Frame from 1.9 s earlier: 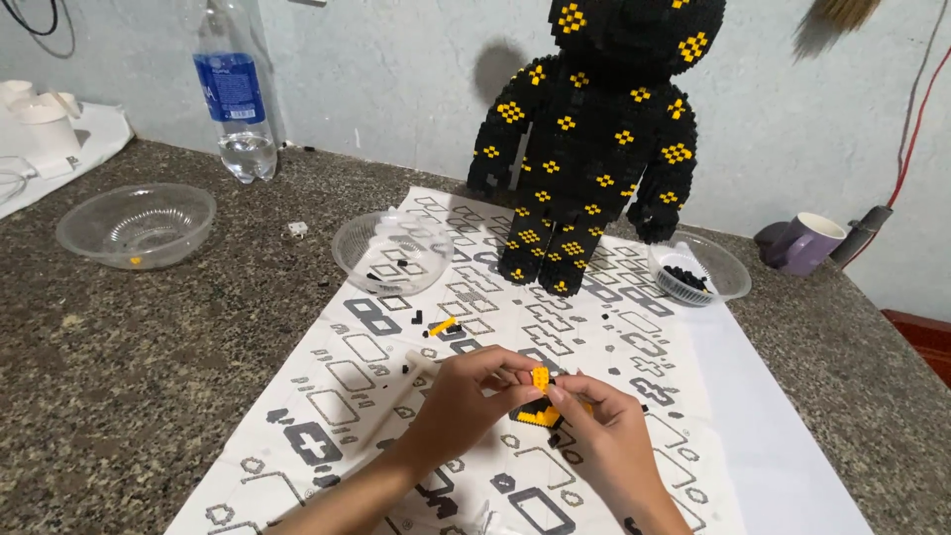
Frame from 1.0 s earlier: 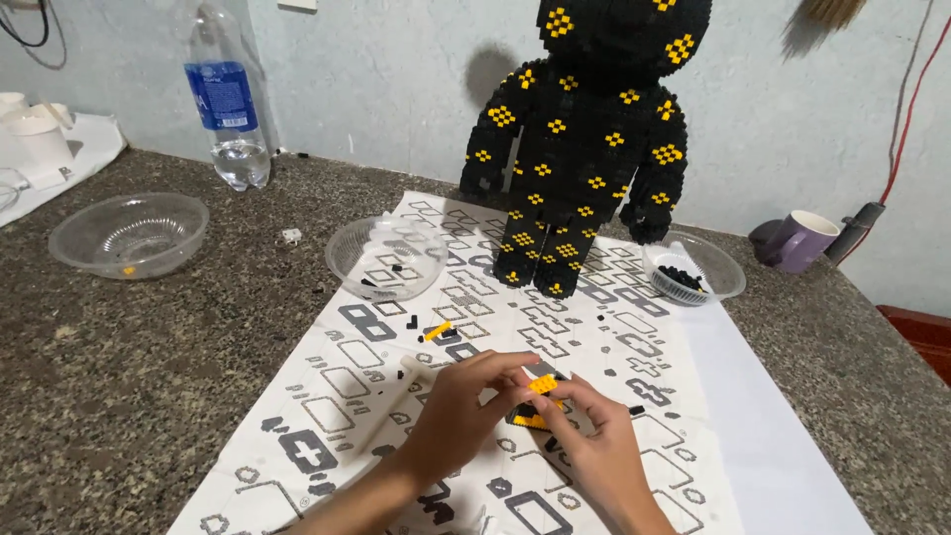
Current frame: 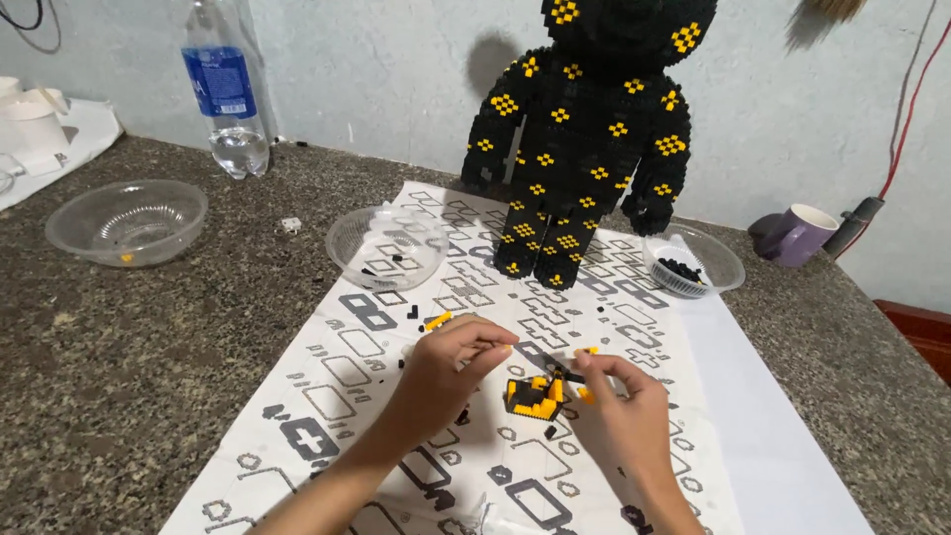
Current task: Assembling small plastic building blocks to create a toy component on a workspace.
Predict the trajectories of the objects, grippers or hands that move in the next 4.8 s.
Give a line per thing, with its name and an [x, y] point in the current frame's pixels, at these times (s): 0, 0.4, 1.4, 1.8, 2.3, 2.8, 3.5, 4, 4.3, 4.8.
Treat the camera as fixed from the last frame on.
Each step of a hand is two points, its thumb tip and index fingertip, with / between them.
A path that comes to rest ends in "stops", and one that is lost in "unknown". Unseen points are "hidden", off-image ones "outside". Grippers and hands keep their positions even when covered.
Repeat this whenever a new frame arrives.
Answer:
small yellow and black brick cluster: [588, 354] [581, 355] [565, 358] stops
left hand: [510, 352]/[517, 343] [517, 366]/[526, 358] [525, 405]/[523, 410] [524, 403]/[521, 411] [521, 402]/[526, 409] [519, 400]/[521, 411] [523, 395]/[529, 396] [526, 400]/[533, 394] [519, 401]/[538, 387] [511, 390]/[532, 397]
right hand: [577, 354]/[566, 370] [533, 419]/[541, 358] [528, 424]/[532, 372] [529, 424]/[533, 368] [527, 423]/[532, 371] [527, 421]/[531, 371] [527, 422]/[533, 368] [525, 423]/[531, 371] [525, 422]/[531, 374] [523, 422]/[537, 393]

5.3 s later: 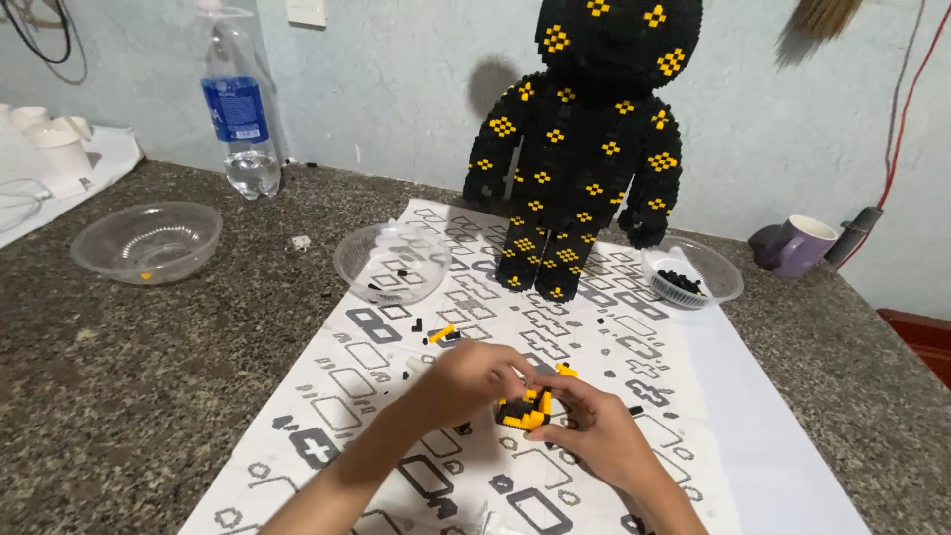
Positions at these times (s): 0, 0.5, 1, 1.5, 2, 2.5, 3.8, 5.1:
small yellow and black brick cluster: [565, 370] [565, 370] [552, 381] [549, 382] [546, 383] [544, 393] [571, 382] hidden
left hand: [524, 378]/[535, 384] [489, 352]/[495, 348] [488, 357]/[496, 353] [501, 366]/[506, 360] [552, 397]/[558, 377] [548, 400]/[552, 372] [550, 395]/[559, 398] [532, 416]/[535, 412]
right hand: [527, 436]/[528, 386] [582, 407]/[578, 380] [555, 393]/[545, 367] [550, 394]/[538, 380] [556, 384]/[546, 358] [552, 394]/[546, 359] [562, 402]/[556, 368] [533, 431]/[536, 385]

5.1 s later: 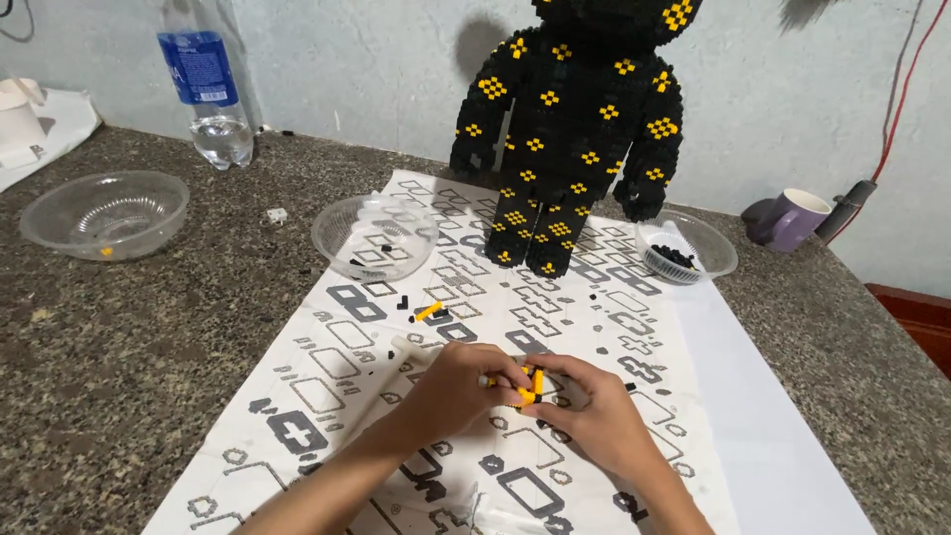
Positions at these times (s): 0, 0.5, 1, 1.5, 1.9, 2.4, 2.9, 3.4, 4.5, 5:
left hand: [521, 395]/[524, 391] [518, 392]/[521, 391] [512, 395]/[513, 400] [513, 394]/[513, 399] [510, 395]/[513, 399] [503, 388]/[510, 401] [513, 384]/[520, 390] [503, 375]/[538, 378] [493, 388]/[537, 377] [526, 398]/[533, 369]
right hand: [522, 410]/[525, 363] [521, 410]/[524, 361] [522, 411]/[525, 361] [520, 411]/[523, 362] [519, 411]/[524, 361] [519, 409]/[522, 363] [520, 411]/[523, 362] [516, 409]/[523, 364] [516, 414]/[521, 364] [517, 413]/[526, 382]

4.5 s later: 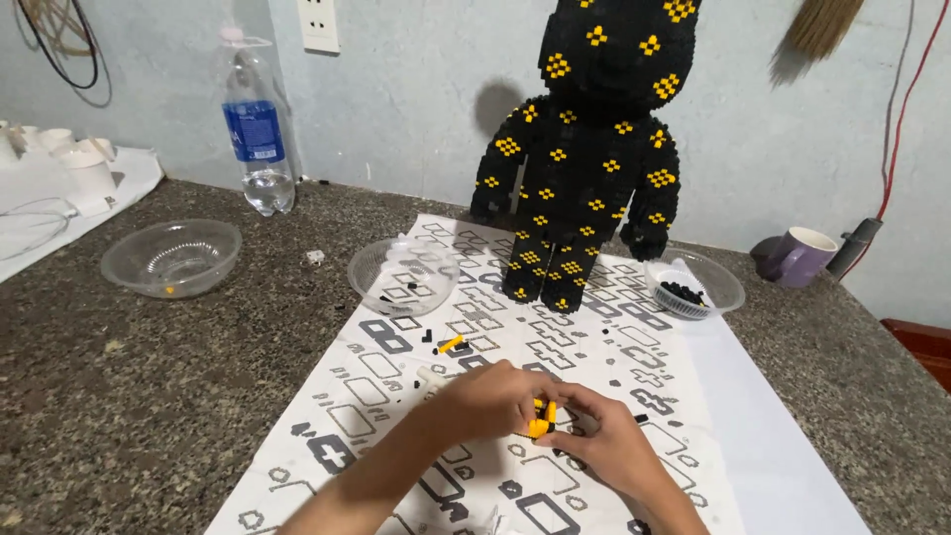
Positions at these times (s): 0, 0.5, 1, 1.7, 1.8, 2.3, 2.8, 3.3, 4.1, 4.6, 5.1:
small yellow and black brick cluster: hidden hidden hidden [584, 398] [584, 398] [581, 399] [583, 395] [570, 387] [558, 387] [558, 388] [558, 401]
left hand: [513, 415]/[554, 406] [544, 427]/[550, 398] [528, 421]/[541, 378] [503, 367]/[507, 356] [502, 368]/[507, 357] [512, 372]/[517, 362] [520, 378]/[523, 371] [547, 402]/[556, 380] [541, 389]/[549, 379] [545, 394]/[552, 381] [547, 400]/[554, 394]
right hand: [535, 441]/[539, 394] [535, 441]/[543, 411] [544, 447]/[554, 365] [601, 405]/[584, 376] [602, 396]/[591, 375] [597, 402]/[591, 372] [583, 406]/[573, 383] [574, 393]/[575, 385] [571, 397]/[565, 380] [568, 398]/[566, 373] [561, 412]/[556, 390]

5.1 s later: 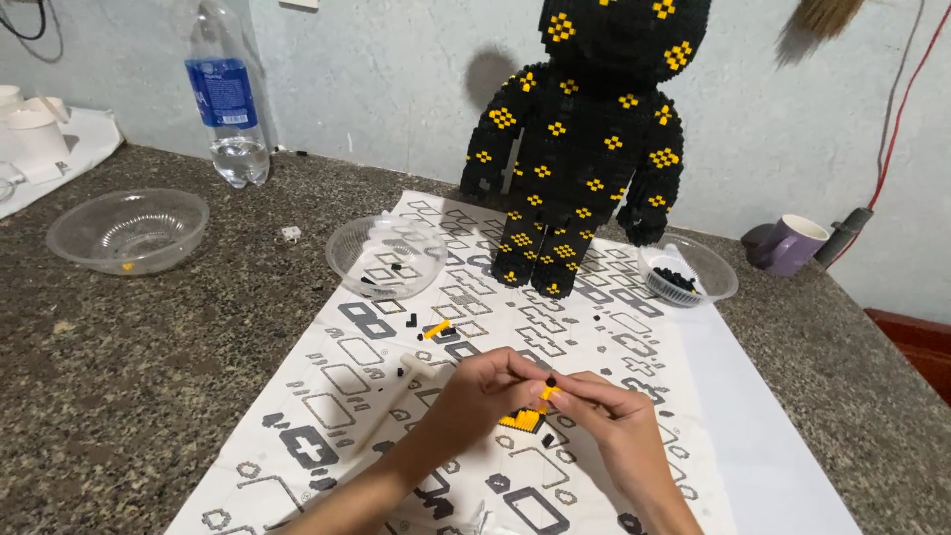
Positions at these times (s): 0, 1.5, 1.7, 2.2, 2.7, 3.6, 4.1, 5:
black and yellow block assembly: [522, 419] [522, 419] [522, 419] [536, 407] [535, 404] [534, 405] [531, 406] [530, 413]
small yellow and black brick cluster: [550, 389] [586, 373] hidden hidden hidden hidden hidden hidden
small white plastic hammer: [391, 403] [391, 403] [391, 403] [391, 403] [391, 403] [391, 403] [391, 403] [400, 374]
left hand: [539, 388]/[546, 381] [523, 378]/[538, 377] [520, 396]/[526, 393] [521, 419]/[522, 407] [519, 413]/[513, 410] [509, 404]/[516, 417] [511, 399]/[525, 405] [386, 379]/[376, 366]
right hand: [552, 400]/[547, 377] [581, 376]/[573, 363] [586, 383]/[578, 369] [522, 428]/[528, 381] [523, 426]/[526, 378] [522, 426]/[527, 373] [522, 428]/[529, 375] [520, 430]/[517, 377]

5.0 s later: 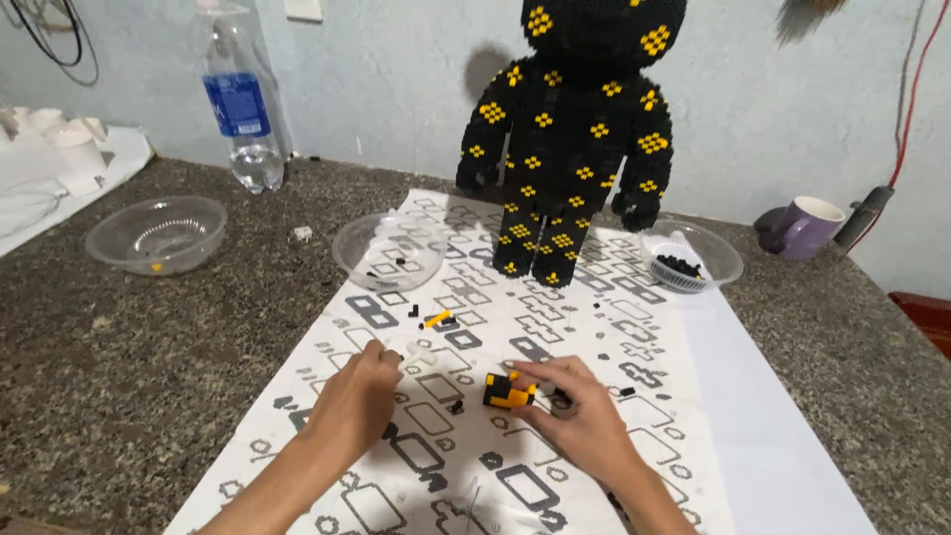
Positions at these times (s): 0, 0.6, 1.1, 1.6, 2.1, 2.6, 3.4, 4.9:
black and yellow block assembly: [508, 391] [514, 392] [511, 388] [513, 382] [510, 385] [547, 365] [522, 365] [531, 354]
small white plastic hammer: [398, 361] [514, 372] [501, 358] [525, 378] [487, 369] hidden hidden hidden
left hand: [385, 365]/[378, 355] [477, 399]/[511, 365] [467, 386]/[494, 358] [488, 407]/[523, 370] [468, 382]/[493, 355] [473, 369]/[471, 345] [497, 351]/[518, 357] [512, 371]/[529, 336]
right hand: [513, 413]/[511, 363] [514, 411]/[528, 347] [515, 410]/[528, 354] [519, 405]/[528, 353] [514, 405]/[524, 351] [524, 380]/[561, 318] [542, 375]/[543, 339] [549, 375]/[553, 345]

